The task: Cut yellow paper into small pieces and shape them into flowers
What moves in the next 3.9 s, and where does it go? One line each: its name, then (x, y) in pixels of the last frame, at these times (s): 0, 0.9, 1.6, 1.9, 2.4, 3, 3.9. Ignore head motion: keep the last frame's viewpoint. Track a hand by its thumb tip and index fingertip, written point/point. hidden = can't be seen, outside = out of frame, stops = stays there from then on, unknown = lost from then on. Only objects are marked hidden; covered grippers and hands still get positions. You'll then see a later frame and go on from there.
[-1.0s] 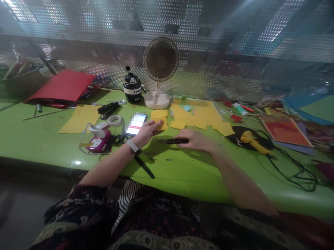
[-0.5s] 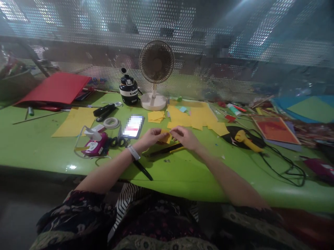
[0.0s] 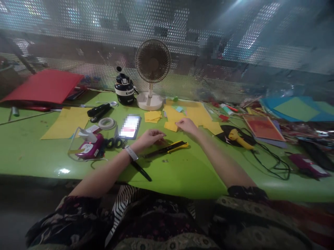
small stack of yellow paper squares: (171, 126) (168, 125) (160, 124) (159, 126) (156, 127) (156, 127) (171, 114)
left hand: (165, 136)/(165, 137) (165, 136)/(165, 137) (156, 130)/(152, 119) (156, 133)/(153, 120) (154, 131)/(155, 125) (154, 132)/(154, 125) (157, 132)/(155, 123)
right hand: (176, 123)/(179, 125) (169, 130)/(170, 123) (163, 128)/(162, 124) (161, 133)/(158, 124) (161, 130)/(157, 122) (161, 127)/(158, 125) (192, 127)/(191, 126)

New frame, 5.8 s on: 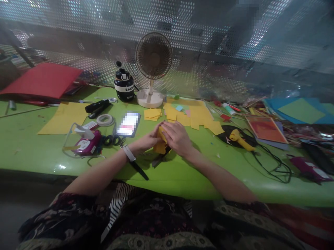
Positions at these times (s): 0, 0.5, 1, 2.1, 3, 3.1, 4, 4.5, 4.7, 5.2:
folded yellow paper strip: (161, 140) (163, 139) (166, 138) (171, 131) (165, 122) (164, 121) (165, 124) (167, 127) (164, 128) (155, 120)
right hand: (163, 133)/(157, 126) (165, 130)/(161, 131) (170, 125)/(168, 127) (176, 119)/(177, 125) (167, 126)/(170, 130) (164, 131)/(169, 134) (165, 137)/(167, 138) (168, 138)/(170, 137) (165, 141)/(167, 141) (171, 141)/(172, 139)

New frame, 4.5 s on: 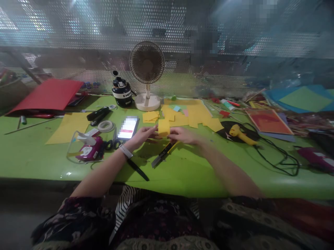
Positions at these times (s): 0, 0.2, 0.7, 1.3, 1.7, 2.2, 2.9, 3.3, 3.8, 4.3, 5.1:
yellow and black utility knife: (166, 151) (166, 151) (166, 151) (171, 142) (176, 123) (176, 122) (176, 122) (176, 121) (173, 124) (170, 126) (169, 128)
folded yellow paper strip: (164, 128) (161, 129) (153, 122) (148, 118) (149, 120) (149, 120) stops
left hand: (158, 128)/(159, 132) (161, 132)/(160, 132) (155, 124)/(152, 128) (148, 119)/(149, 122) (149, 120)/(150, 123) (150, 120)/(150, 124) (150, 121)/(150, 125) (150, 121)/(149, 125) (152, 123)/(151, 124) (155, 124)/(154, 126) (152, 122)/(152, 122)
right hand: (166, 138)/(168, 138) (163, 142)/(165, 142) (170, 141)/(170, 139) (180, 145)/(175, 141) (187, 126)/(183, 122) (187, 126)/(183, 121) (187, 126)/(183, 121) (188, 125)/(183, 120) (182, 127)/(177, 124) (180, 127)/(173, 125) (177, 130)/(172, 127)

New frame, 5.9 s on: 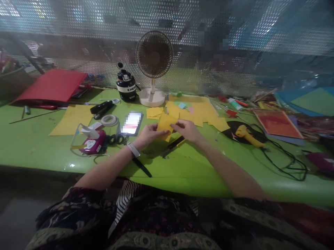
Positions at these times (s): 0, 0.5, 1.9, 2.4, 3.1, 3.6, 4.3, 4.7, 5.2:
folded yellow paper strip: (167, 125) (172, 130) (167, 127) (167, 127) (169, 128) (167, 127) (165, 129) (170, 123) (167, 127)
left hand: (169, 131)/(167, 129) (163, 121)/(161, 122) (168, 132)/(169, 129) (169, 132)/(168, 130) (169, 133)/(168, 135) (168, 132)/(166, 136) (168, 136)/(167, 137) (164, 130)/(162, 133) (167, 133)/(164, 133)
right hand: (171, 125)/(174, 130) (171, 126)/(177, 130) (166, 127)/(170, 119) (167, 127)/(168, 121) (170, 124)/(171, 126) (167, 127)/(171, 129) (165, 132)/(171, 135) (169, 127)/(177, 131) (168, 135)/(171, 135)

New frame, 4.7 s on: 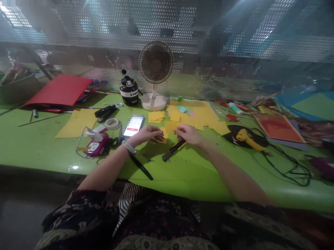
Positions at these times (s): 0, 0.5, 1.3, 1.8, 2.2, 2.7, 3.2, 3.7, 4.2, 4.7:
yellow and black utility knife: (174, 148) (174, 148) (174, 148) (178, 143) (184, 127) (183, 128) (181, 132) (181, 133) (178, 134) (177, 143)
folded yellow paper strip: (171, 127) (168, 131) (165, 132) (159, 126) (158, 125) (159, 126) (163, 130) (164, 131) (163, 130) (158, 124)
left hand: (166, 133)/(164, 136) (168, 136)/(165, 136) (165, 130)/(163, 134) (158, 122)/(157, 126) (157, 122)/(157, 125) (158, 123)/(159, 127) (164, 128)/(164, 131) (164, 127)/(163, 129) (162, 126)/(162, 128) (158, 122)/(157, 125)
right hand: (170, 131)/(178, 134) (169, 139)/(173, 139) (178, 141)/(176, 141) (185, 144)/(181, 142) (191, 132)/(183, 126) (189, 134)/(180, 126) (186, 136)/(176, 128) (186, 137)/(176, 130) (182, 138)/(173, 130) (180, 145)/(170, 143)

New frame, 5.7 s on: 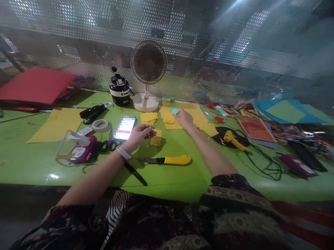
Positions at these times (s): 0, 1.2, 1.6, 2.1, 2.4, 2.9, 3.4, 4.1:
small yellow paper strip: (156, 138) (153, 138) (160, 133) (160, 132) (161, 133) (162, 135) (165, 137) (165, 136)
left hand: (153, 127)/(153, 128) (153, 126)/(152, 129) (157, 130)/(157, 131) (163, 135)/(160, 134) (163, 136)/(161, 135) (163, 136)/(162, 136) (165, 138)/(163, 138) (165, 139)/(162, 142)
right hand: (173, 115)/(175, 115) (165, 135)/(155, 123) (162, 135)/(163, 137) (163, 134)/(165, 136) (162, 134)/(166, 137) (164, 133)/(169, 132) (166, 130)/(168, 134) (165, 131)/(167, 135)

